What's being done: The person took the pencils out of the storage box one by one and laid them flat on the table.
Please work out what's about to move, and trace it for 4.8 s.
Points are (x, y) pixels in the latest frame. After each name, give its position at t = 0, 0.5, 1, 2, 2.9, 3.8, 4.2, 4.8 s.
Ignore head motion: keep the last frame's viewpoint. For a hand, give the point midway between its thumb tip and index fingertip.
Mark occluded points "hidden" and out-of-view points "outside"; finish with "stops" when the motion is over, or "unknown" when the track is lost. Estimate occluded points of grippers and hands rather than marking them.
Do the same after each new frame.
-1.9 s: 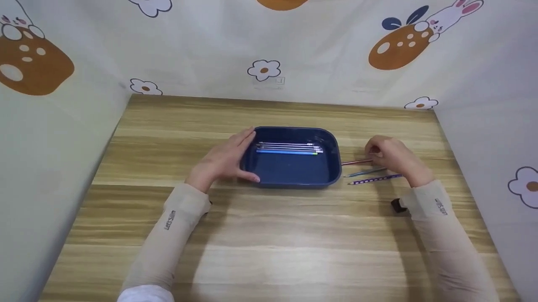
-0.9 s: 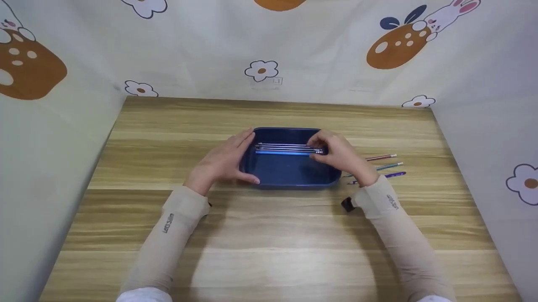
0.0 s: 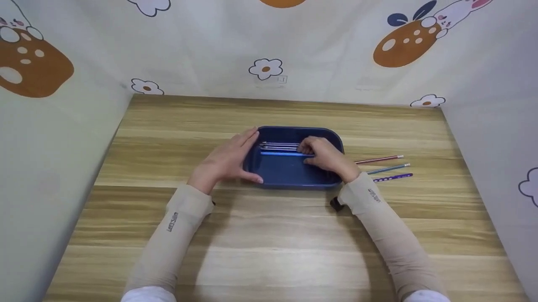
light blue pencil: (290, 154) (294, 163) (296, 162) (314, 159) (332, 159) (351, 155) (360, 152) (376, 149)
right hand: (299, 159) (301, 162) (302, 162) (321, 161) (338, 162) (356, 160) (367, 157) (384, 155)

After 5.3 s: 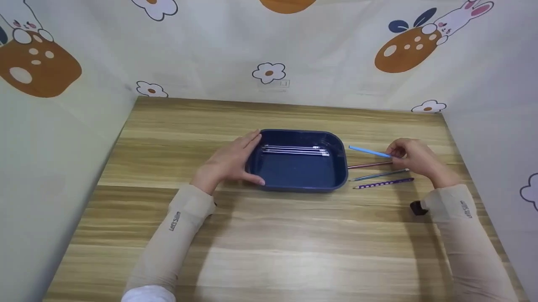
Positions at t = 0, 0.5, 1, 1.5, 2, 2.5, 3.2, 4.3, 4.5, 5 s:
right hand: (388, 159) (384, 159) (378, 157) (378, 157) (374, 155) (364, 151) (345, 152) (308, 156) (304, 157) (294, 159)

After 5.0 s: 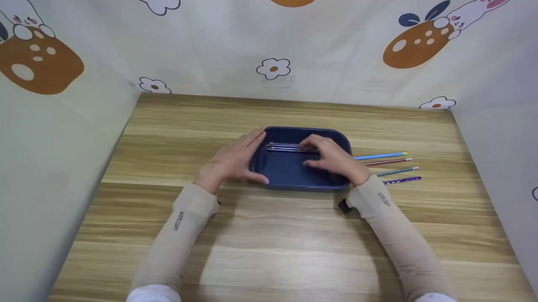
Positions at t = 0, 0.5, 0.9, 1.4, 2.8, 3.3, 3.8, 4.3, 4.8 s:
purple striped pencil: (298, 151) (298, 151) (299, 164) (300, 164) (347, 183) (369, 196) (384, 200) (392, 197) (395, 192)
right hand: (298, 157) (298, 158) (299, 164) (299, 165) (348, 185) (369, 198) (385, 203) (391, 199) (393, 193)

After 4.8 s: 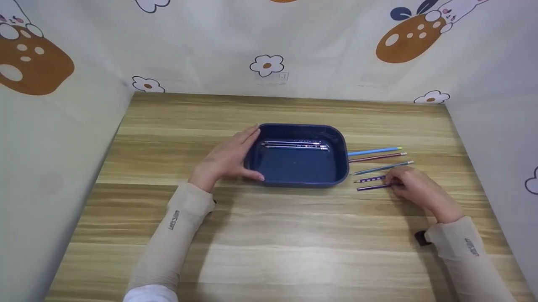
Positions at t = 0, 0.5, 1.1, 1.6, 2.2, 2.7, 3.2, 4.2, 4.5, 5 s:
teal pencil: (297, 147) (297, 147) (297, 147) (297, 147) (297, 147) (297, 147) (297, 147) (296, 149) (300, 158) (298, 163)
right hand: (388, 187) (390, 185) (380, 181) (367, 170) (344, 163) (323, 159) (305, 157) (295, 157) (299, 161) (295, 165)

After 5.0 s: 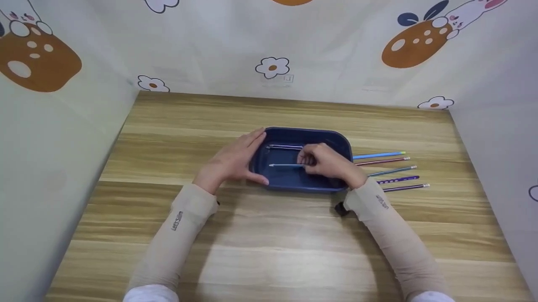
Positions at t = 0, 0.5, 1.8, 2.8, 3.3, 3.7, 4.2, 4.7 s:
teal pencil: (301, 165) (303, 168) (383, 182) (395, 203) stops
right hand: (299, 167) (302, 169) (382, 186) (395, 205) (395, 200) (390, 195) (378, 184) (354, 175)

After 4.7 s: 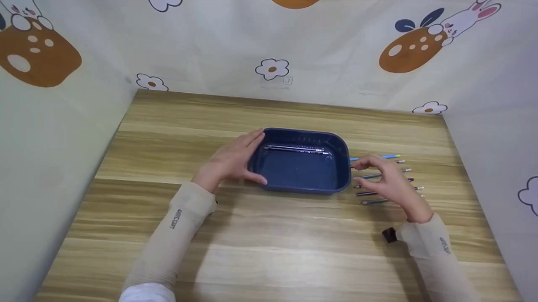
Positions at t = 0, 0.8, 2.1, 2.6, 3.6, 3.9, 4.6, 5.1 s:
dark striped pencil: (294, 149) (294, 149) (294, 149) (294, 149) (297, 160) (295, 162) (295, 161) (305, 154)
right hand: (350, 176) (311, 165) (294, 162) (295, 163) (300, 162) (300, 166) (300, 167) (312, 162)

